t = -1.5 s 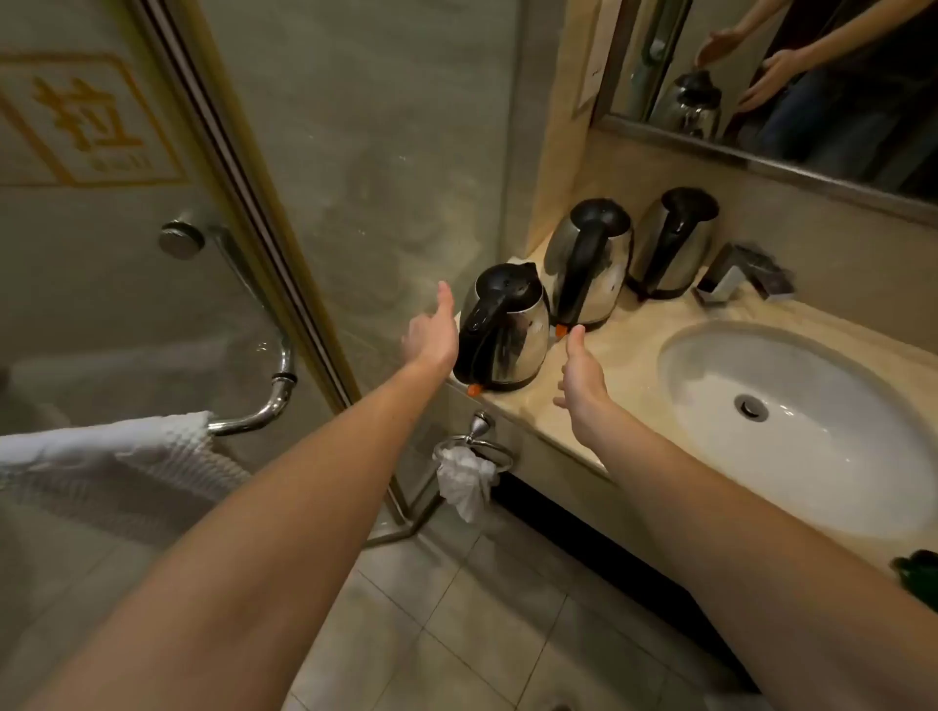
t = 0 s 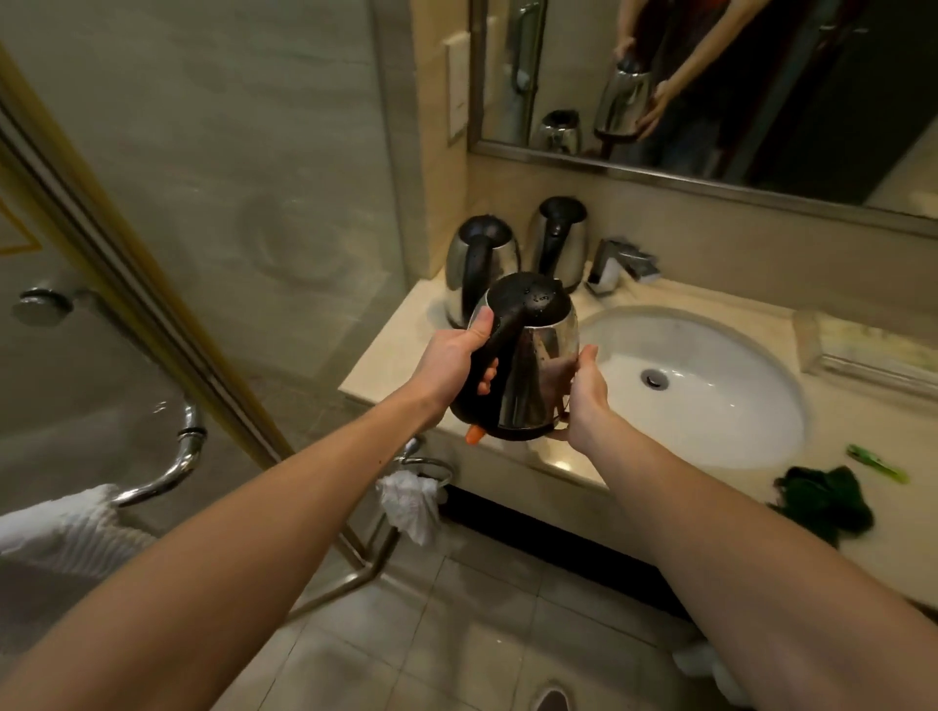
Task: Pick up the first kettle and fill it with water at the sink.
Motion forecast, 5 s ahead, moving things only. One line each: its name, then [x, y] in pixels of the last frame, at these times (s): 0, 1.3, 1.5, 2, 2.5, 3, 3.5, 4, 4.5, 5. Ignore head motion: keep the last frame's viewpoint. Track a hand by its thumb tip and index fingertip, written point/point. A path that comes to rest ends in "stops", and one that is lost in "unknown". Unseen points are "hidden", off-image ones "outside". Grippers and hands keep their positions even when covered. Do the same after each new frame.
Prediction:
steel kettle with black handle and lid: [522, 359] [676, 359] [670, 355] [638, 349] [631, 335] [638, 325] [640, 322] [642, 322] [636, 327] [634, 330]
left hand: [494, 310]/[501, 359] [643, 293]/[666, 344] [633, 297]/[656, 343] [602, 297]/[621, 334] [589, 293]/[608, 327] [589, 289]/[607, 324] [590, 284]/[607, 319] [591, 281]/[609, 318] stops
right hand: [595, 346]/[565, 369] [726, 350]/[698, 365] [715, 347]/[691, 362] [679, 343]/[664, 356] [678, 320]/[663, 331] [655, 252]/[657, 262] [651, 255]/[661, 267] [663, 259]/[650, 287] [669, 266]/[650, 294] [669, 269]/[648, 297]

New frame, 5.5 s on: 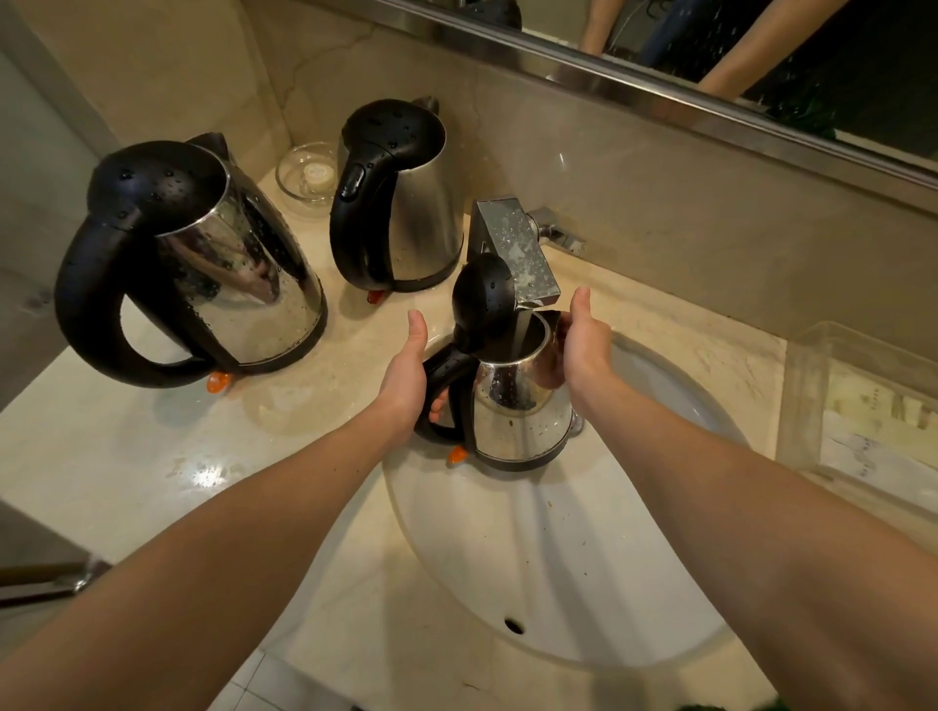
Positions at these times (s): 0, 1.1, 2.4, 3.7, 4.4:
right hand: [581, 282]/[540, 323] [577, 295]/[542, 327] stops

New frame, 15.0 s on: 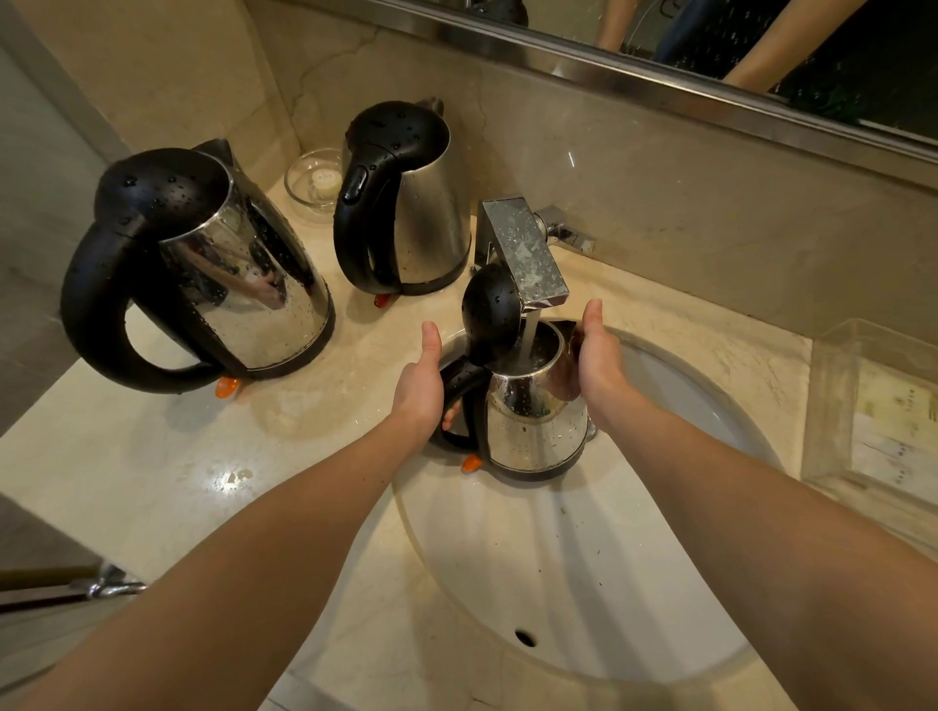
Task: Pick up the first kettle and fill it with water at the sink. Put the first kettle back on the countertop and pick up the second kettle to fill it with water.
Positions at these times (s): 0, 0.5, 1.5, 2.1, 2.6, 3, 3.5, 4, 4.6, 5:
steel kettle with black handle and lid: [520, 400] [521, 401] [521, 400] [521, 402] [520, 402] [520, 402] [521, 400] [523, 441] [521, 431] [416, 431]
left hand: [429, 323]/[460, 375] [427, 323]/[460, 378] [425, 323]/[452, 373] [426, 322]/[453, 373] [426, 323]/[456, 375] [426, 323]/[454, 377] [428, 326]/[461, 380] [432, 359]/[467, 430] [387, 327]/[439, 397] [232, 281]/[332, 353]
right hand: [593, 299]/[553, 328] [596, 301]/[555, 329] [603, 299]/[563, 326] [625, 217]/[591, 244] [621, 220]/[577, 251] [615, 237]/[589, 271] [607, 305]/[559, 345] [628, 338]/[573, 373] [667, 271]/[604, 324] outside/[413, 108]

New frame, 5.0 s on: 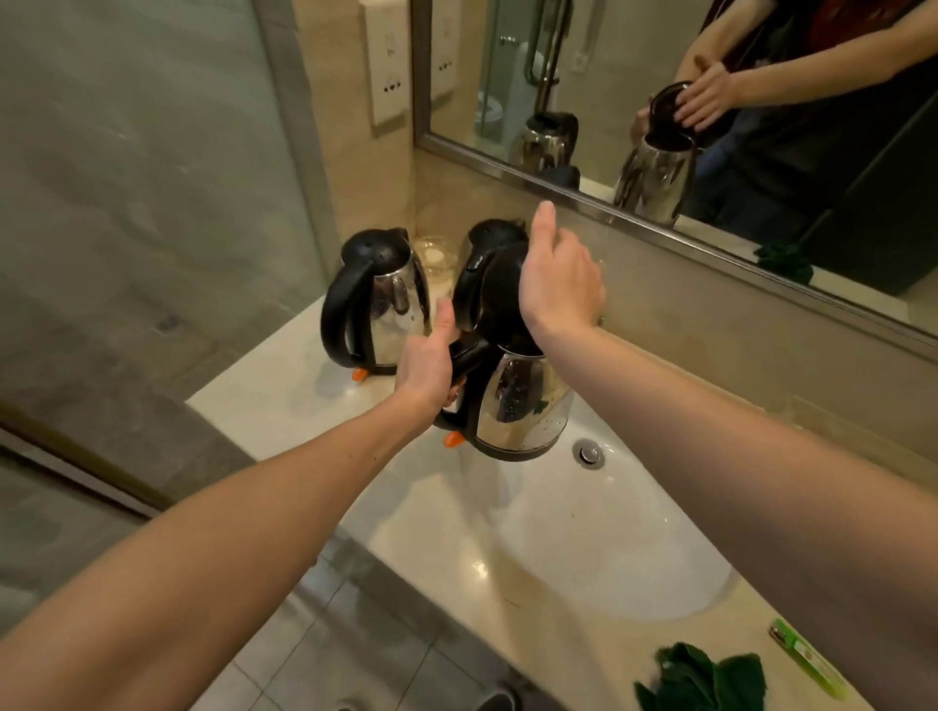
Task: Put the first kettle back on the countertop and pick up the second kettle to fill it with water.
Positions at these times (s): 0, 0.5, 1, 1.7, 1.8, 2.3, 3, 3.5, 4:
steel kettle with black handle and lid: [513, 381] [399, 364] [321, 394] [219, 369] [218, 362] [233, 363] stops
left hand: [444, 295]/[465, 343] [310, 293]/[346, 360] [201, 325]/[249, 395] [93, 318]/[151, 382] [97, 313]/[157, 377] [126, 326]/[179, 379] [124, 312]/[165, 360] [278, 231]/[283, 283] [309, 235]/[332, 292]
right hand: [555, 200]/[540, 237] [446, 237]/[461, 274] [363, 269]/[379, 299] [257, 235]/[286, 271] [257, 230]/[283, 267] [263, 241]/[280, 276] [277, 236]/[284, 269] [412, 294]/[442, 287] [438, 292]/[465, 286]

